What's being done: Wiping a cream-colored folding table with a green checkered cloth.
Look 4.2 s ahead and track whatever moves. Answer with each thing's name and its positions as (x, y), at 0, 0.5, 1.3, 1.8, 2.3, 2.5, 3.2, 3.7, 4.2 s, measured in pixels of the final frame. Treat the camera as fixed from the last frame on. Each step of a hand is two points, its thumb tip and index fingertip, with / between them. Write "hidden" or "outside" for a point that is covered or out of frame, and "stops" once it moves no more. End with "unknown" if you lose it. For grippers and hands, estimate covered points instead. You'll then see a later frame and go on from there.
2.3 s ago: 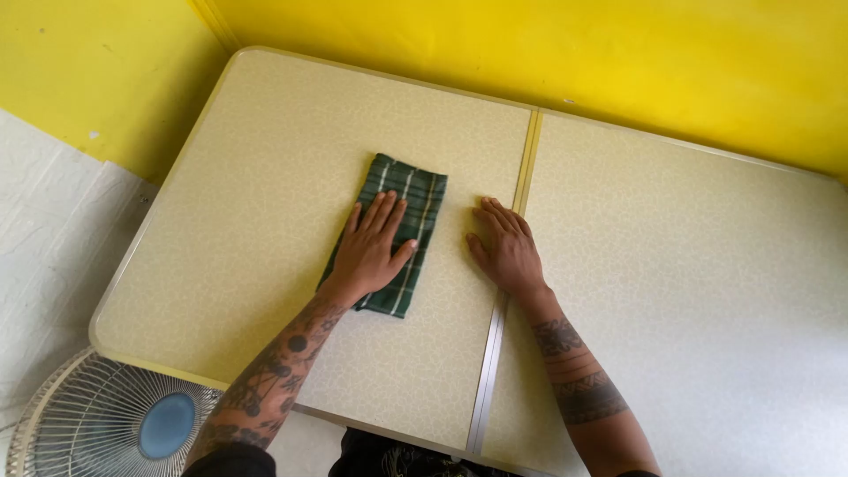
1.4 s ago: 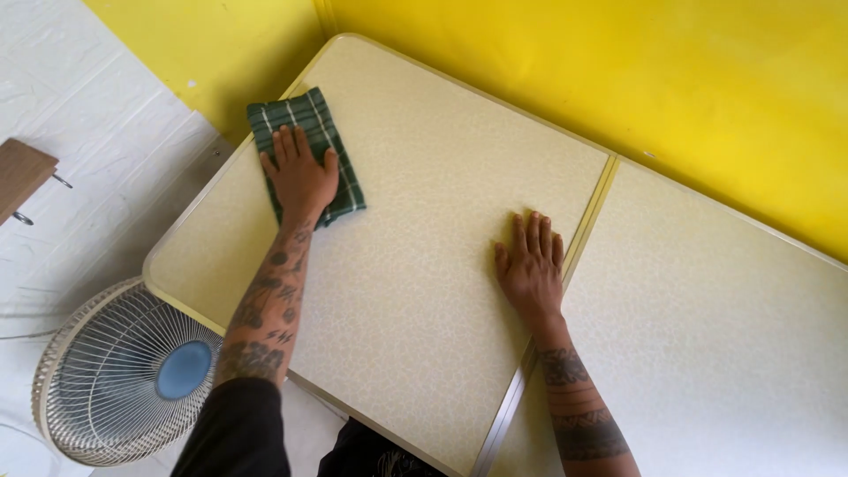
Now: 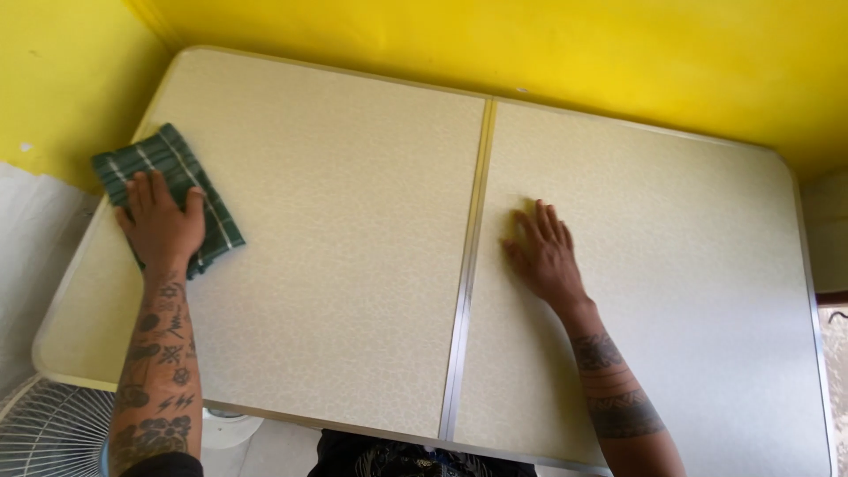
green checkered cloth: (170, 201) (284, 159) (425, 248) (367, 240) (460, 196) (465, 195) (454, 259) (355, 268) (166, 239)
left hand: (199, 189)/(157, 169) (306, 145)/(263, 128) (452, 254)/(434, 210) (399, 235)/(368, 202) (487, 196)/(463, 161) (494, 195)/(469, 160) (480, 274)/(474, 226) (385, 274)/(369, 229) (200, 222)/(159, 200)
right hand: (506, 243)/(521, 209) (520, 233)/(538, 202) (531, 237)/(546, 205) (530, 238)/(548, 207) (526, 238)/(544, 206) (526, 239)/(544, 207) (536, 237)/(555, 207) (434, 221)/(459, 174) (424, 225)/(432, 193)

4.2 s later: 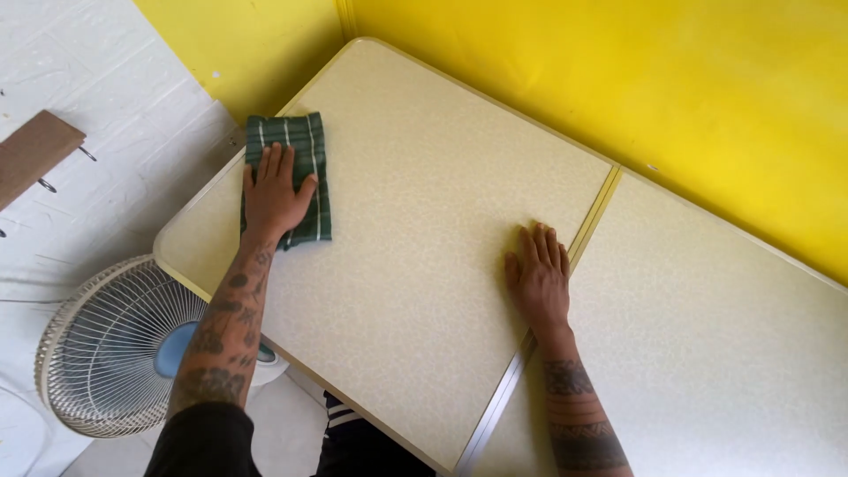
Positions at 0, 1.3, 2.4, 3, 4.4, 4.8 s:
green checkered cloth: (286, 182) (341, 198) (478, 225) (353, 205) (359, 194) (301, 163)
left hand: (318, 178)/(293, 147) (368, 200)/(352, 164) (503, 233)/(491, 190) (381, 207)/(363, 170) (387, 200)/(377, 166) (328, 158)/(303, 135)

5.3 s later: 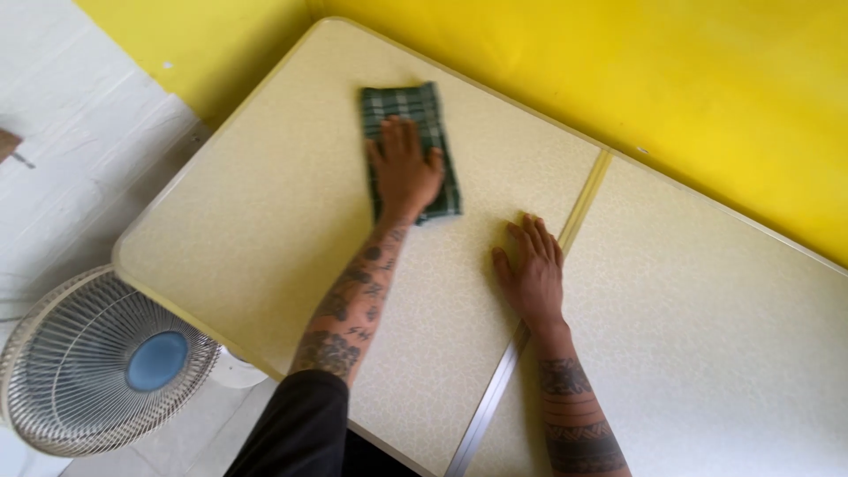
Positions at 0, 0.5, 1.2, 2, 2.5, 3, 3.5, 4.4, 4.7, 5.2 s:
green checkered cloth: (409, 154) (426, 230) (320, 177) (449, 228) (338, 201) (395, 177) (442, 222) (315, 154) (411, 164) (447, 238)
left hand: (437, 150)/(406, 119) (453, 240)/(443, 196) (348, 173)/(318, 144) (476, 239)/(466, 195) (367, 206)/(348, 166) (423, 174)/(396, 142) (465, 231)/(457, 189) (338, 146)/(305, 123) (438, 156)/(410, 128) (471, 249)/(467, 205)

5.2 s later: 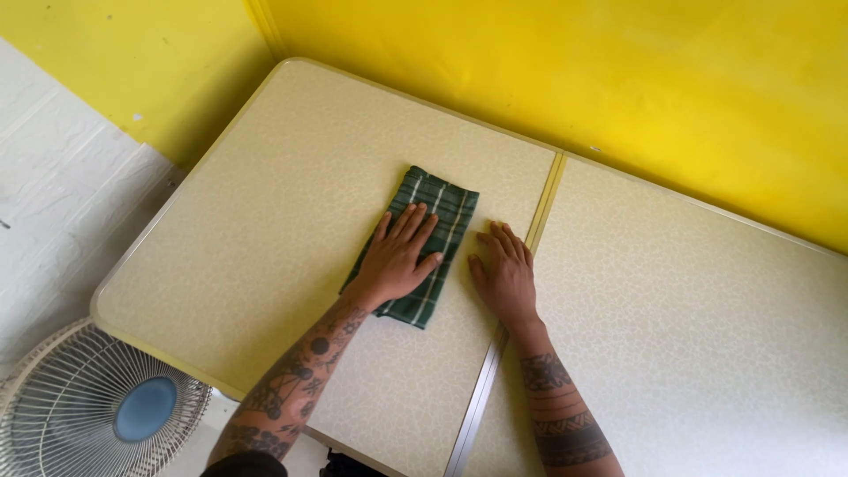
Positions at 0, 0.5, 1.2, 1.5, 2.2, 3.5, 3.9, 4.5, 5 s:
green checkered cloth: (413, 246) (261, 225) (379, 182) (421, 199) (295, 221) (410, 215) (376, 243) (287, 177) (397, 199)
left hand: (437, 254)/(429, 213) (289, 219)/(268, 189) (401, 177)/(373, 150) (449, 201)/(431, 166) (322, 223)/(303, 188) (436, 215)/(415, 182) (402, 248)/(382, 204) (309, 167)/(272, 150) (416, 192)/(389, 163)
right hand: (474, 257)/(482, 233) (474, 258)/(483, 234) (471, 257)/(480, 234) (474, 257)/(484, 233) (464, 237)/(480, 209) (491, 238)/(510, 212) stops

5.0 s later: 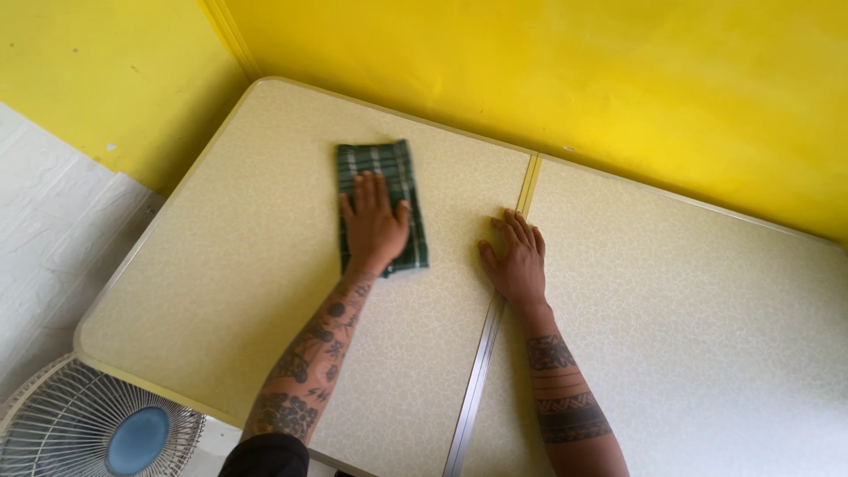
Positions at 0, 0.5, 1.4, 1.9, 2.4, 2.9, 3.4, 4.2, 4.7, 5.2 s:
green checkered cloth: (382, 208) (392, 251) (316, 178) (412, 209) (350, 250) (255, 201) (366, 205) (301, 242) (264, 207) (414, 192)
left hand: (400, 200)/(372, 173) (418, 255)/(403, 216) (339, 169)/(305, 150) (436, 205)/(413, 173) (379, 257)/(367, 217) (280, 193)/(247, 172) (393, 199)/(367, 171) (330, 239)/(305, 205) (287, 196)/(248, 181) (437, 187)/(412, 159)
right hand: (483, 244)/(496, 218) (485, 245)/(496, 220) (483, 243)/(495, 221) (489, 245)/(499, 223) (495, 247)/(504, 225) (493, 246)/(503, 224) (494, 244)/(505, 222) (499, 249)/(503, 227) stops

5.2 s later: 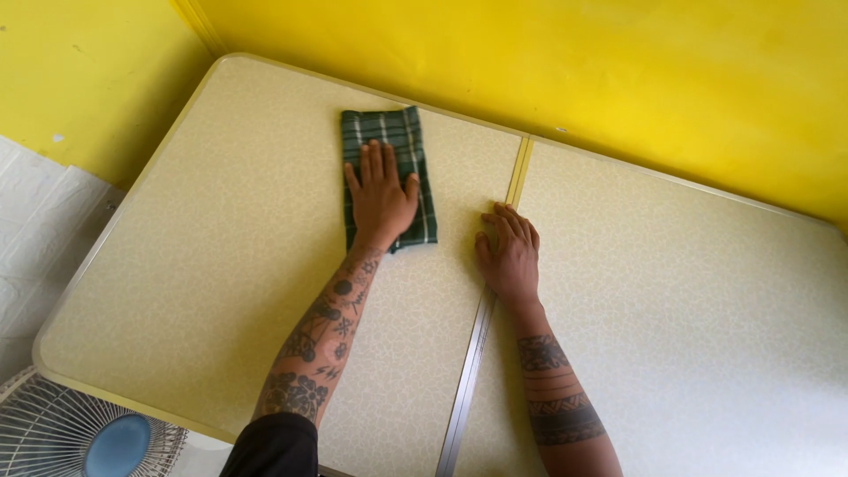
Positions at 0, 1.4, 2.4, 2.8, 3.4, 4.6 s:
green checkered cloth: (388, 180) (283, 208) (336, 220) (217, 218) (307, 182) (267, 199)
left hand: (413, 175)/(385, 144) (307, 198)/(271, 174) (364, 224)/(344, 185) (245, 210)/(210, 181) (331, 172)/(297, 149) (291, 188)/(252, 166)
right hand: (482, 235)/(486, 216) (482, 239)/(489, 219) (474, 236)/(481, 216) (439, 240)/(454, 211) stops

